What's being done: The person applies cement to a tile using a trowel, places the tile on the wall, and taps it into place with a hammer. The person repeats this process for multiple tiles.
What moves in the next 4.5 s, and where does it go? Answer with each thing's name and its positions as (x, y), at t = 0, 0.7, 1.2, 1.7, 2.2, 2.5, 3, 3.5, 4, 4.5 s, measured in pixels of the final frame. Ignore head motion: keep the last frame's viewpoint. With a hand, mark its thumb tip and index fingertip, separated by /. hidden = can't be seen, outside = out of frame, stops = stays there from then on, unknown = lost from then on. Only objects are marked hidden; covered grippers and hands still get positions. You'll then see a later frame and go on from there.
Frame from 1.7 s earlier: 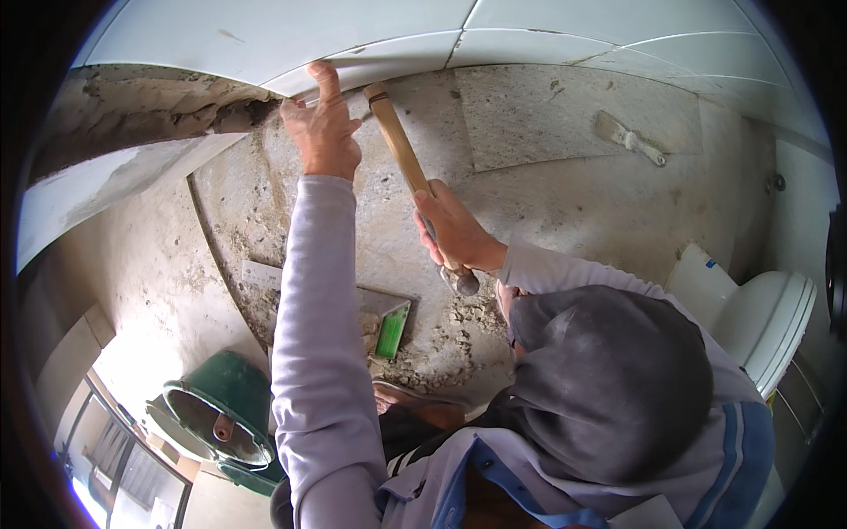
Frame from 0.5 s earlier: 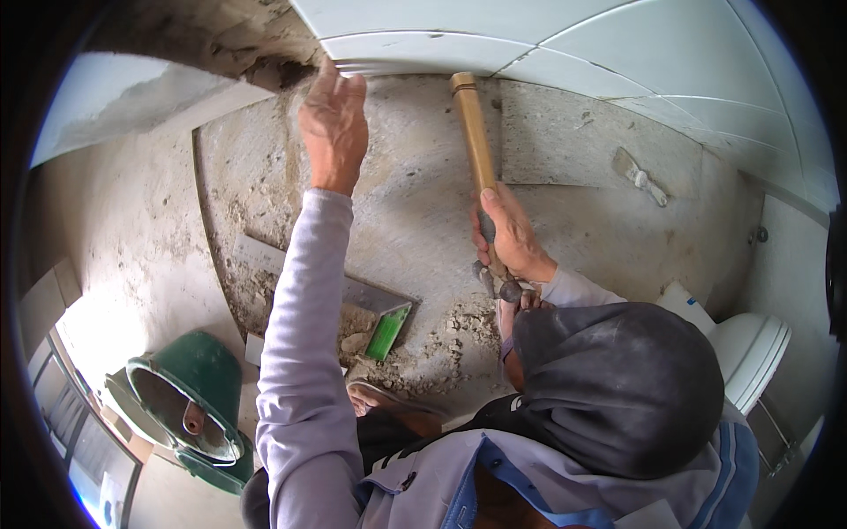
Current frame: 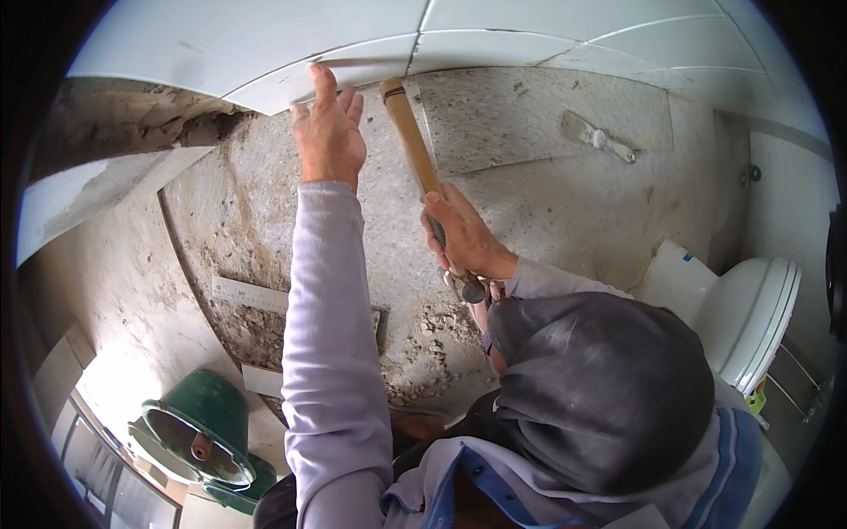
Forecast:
wooden-handled hammer: (430, 192) (418, 192) (429, 184) (422, 175) (426, 210) (428, 206) (443, 229) (486, 221) (496, 222) (493, 233)
left hand: (316, 65)/(295, 106) (311, 63)/(323, 80) (325, 58)/(338, 79) (318, 66)/(338, 75) (274, 115)/(234, 119) (291, 124)/(244, 111) (268, 111)/(229, 102) (251, 185)/(235, 186) (254, 241)/(240, 203) (269, 414)/(241, 380)
right hand: (432, 193)/(430, 215) (418, 199)/(417, 215) (436, 180)/(430, 200) (428, 186)/(428, 207) (437, 222)/(437, 227) (443, 224)/(441, 219) (460, 250)/(466, 225) (501, 239)/(497, 205) (504, 239)/(503, 213) (477, 181)/(470, 152)

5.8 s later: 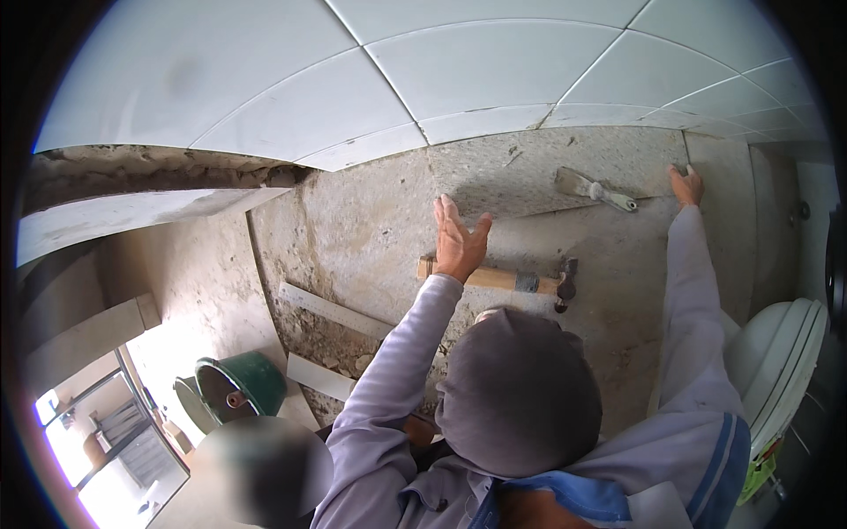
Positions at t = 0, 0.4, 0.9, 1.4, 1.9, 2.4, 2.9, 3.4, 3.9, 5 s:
long gray speckled floor tile: (559, 172) (521, 176) (477, 181) (475, 186) (467, 186) (473, 183) (508, 177) (461, 212) stops
white rectangular cut tile: (322, 378) (322, 378) (322, 378) (322, 378) (322, 378) (322, 378) (322, 378) (322, 378) (322, 378) (212, 335)
left hand: (487, 216)/(441, 197) (445, 233)/(398, 205) (372, 229)/(347, 208) (377, 246)/(341, 210) (380, 244)/(343, 208) (385, 239)/(345, 206) (430, 243)/(390, 201) (209, 283)/(201, 277) (127, 415)/(129, 400) (230, 407)/(277, 367)
right hand: (671, 165)/(687, 165) (647, 169)/(667, 166) (613, 180)/(636, 171) (605, 185)/(630, 171) (610, 186)/(634, 170) (614, 184)/(636, 169) (646, 177)/(664, 167) (419, 254)/(406, 224) (320, 338)/(322, 328) (213, 296)/(220, 278)

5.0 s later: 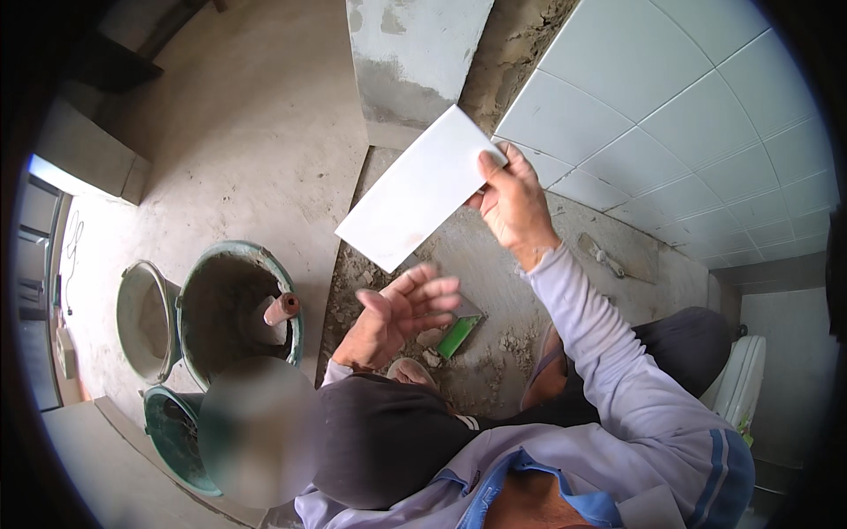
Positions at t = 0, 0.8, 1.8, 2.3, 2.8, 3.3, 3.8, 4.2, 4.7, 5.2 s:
white rectangular cut tile: (421, 188) (367, 269) (495, 86) (500, 85) (493, 77) (490, 77) (492, 86) (509, 230) (493, 244) hidden
left hand: (359, 289)/(433, 273) (307, 268)/(368, 218) (521, 135)/(452, 82) (479, 121)/(472, 127) (485, 105)/(477, 114) (477, 108)/(468, 120) (474, 120)/(471, 129) (469, 232)/(463, 227) (418, 241)/(409, 242) (507, 222)/(514, 216)
right hand: (478, 157)/(471, 153) (450, 284)/(443, 281) (539, 161)/(509, 118) (520, 71)/(517, 55) (512, 58)/(517, 42) (510, 43)/(520, 42) (515, 46)/(523, 48) (554, 226)/(557, 229) (527, 267)/(531, 267) (736, 442)/(733, 437)

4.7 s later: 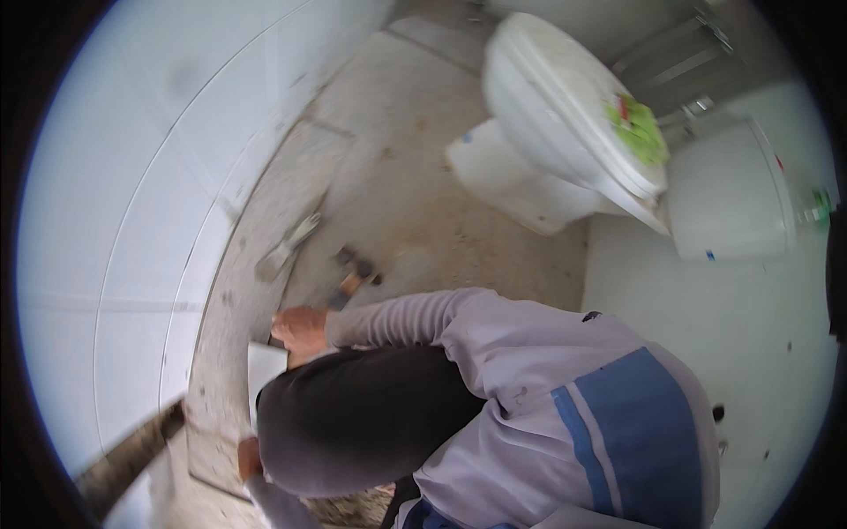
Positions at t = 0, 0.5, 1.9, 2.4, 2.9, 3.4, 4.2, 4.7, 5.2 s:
wooden-handled hammer: (347, 288) (347, 288) (347, 288) (347, 288) (347, 288) (336, 285) (339, 254) (343, 226) (247, 335)
white rectangular cut tile: (265, 370) hidden (274, 362) (302, 380) (302, 380) (297, 367) (291, 366) (275, 471) (275, 471)
steel chisel: hidden hidden hidden (287, 340) (221, 427) (292, 363) (277, 360) (205, 431) (186, 430)
left hand: (264, 439)/(264, 442) (242, 406)/(235, 388) (304, 376)/(254, 370) (342, 370)/(282, 353) (267, 417)/(251, 432) (327, 377)/(291, 383) (286, 359)/(272, 365) (188, 441)/(192, 424) (166, 441)/(168, 432)
right hand: (291, 345)/(292, 336) (641, 170)/(629, 166) (711, 129)/(705, 121) (309, 325)/(308, 316) (312, 305)/(290, 298) (353, 283)/(337, 274) (402, 252)/(395, 238) (397, 265)/(382, 248) (252, 409)/(241, 383)

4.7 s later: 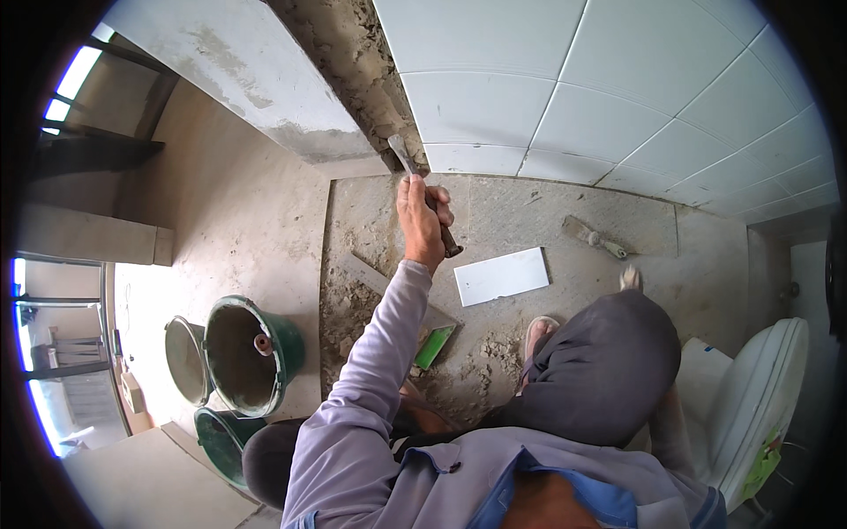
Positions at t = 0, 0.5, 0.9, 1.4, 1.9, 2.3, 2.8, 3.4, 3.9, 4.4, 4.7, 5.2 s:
wooden-handled hammer: (631, 278) (593, 237) (530, 236) (500, 232) (490, 221) (502, 247) (484, 248) (500, 231) (498, 234) (496, 224) (507, 216) (469, 243)
steel chisel: (425, 196) (406, 176) (398, 169) (394, 161) (397, 159) (390, 162) (386, 167) (393, 155) (388, 151) (389, 147) (378, 153) (374, 153)
left hand: (408, 178)/(425, 181) (385, 154)/(400, 156) (378, 147)/(393, 149) (376, 137)/(382, 146) (378, 137)/(382, 148) (376, 138)/(377, 149) (371, 141)/(373, 147) (372, 133)/(378, 140) (371, 128)/(372, 140) (369, 121)/(373, 128) (360, 125)/(362, 131) (359, 122)/(360, 130)
right hand: (629, 333)/(633, 316) (581, 245)/(572, 230) (514, 251)/(514, 238) (483, 235)/(490, 232) (481, 235)/(489, 228) (479, 246)/(488, 239) (468, 248)/(474, 240) (503, 249)/(503, 241) (479, 239)/(492, 229) (494, 253)/(501, 234) (502, 258)/(507, 228) (464, 246)/(463, 230)

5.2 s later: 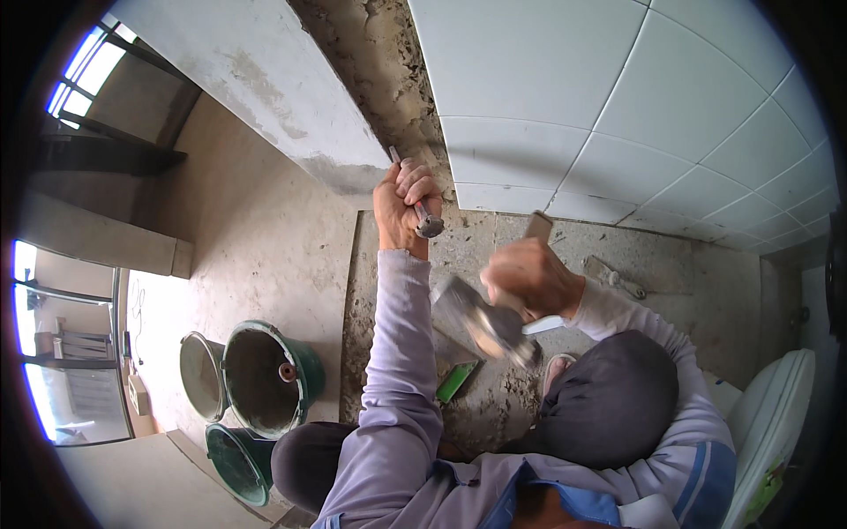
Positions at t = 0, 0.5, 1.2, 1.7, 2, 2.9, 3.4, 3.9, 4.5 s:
wooden-handled hammer: (506, 294) (499, 276) (492, 280) (482, 274) (552, 251) (506, 246) (550, 254) (602, 275) (574, 261)
steel chisel: (410, 192) (417, 192) (412, 184) (416, 188) (436, 179) (424, 171) (431, 163) (440, 154) (459, 207)
left hand: (396, 159)/(398, 168) (401, 162)/(407, 170) (398, 151)/(398, 161) (399, 159)/(409, 164) (410, 153)/(426, 158) (399, 148)/(411, 160) (395, 139)/(411, 146) (403, 132)/(421, 144) (432, 177)/(445, 191)
right hand: (497, 292)/(498, 276) (501, 292)/(507, 281) (495, 297)/(502, 278) (493, 290)/(496, 279) (548, 269)/(534, 268) (505, 272)/(508, 245) (535, 282)/(535, 262) (557, 296)/(557, 251) (548, 284)/(547, 262)

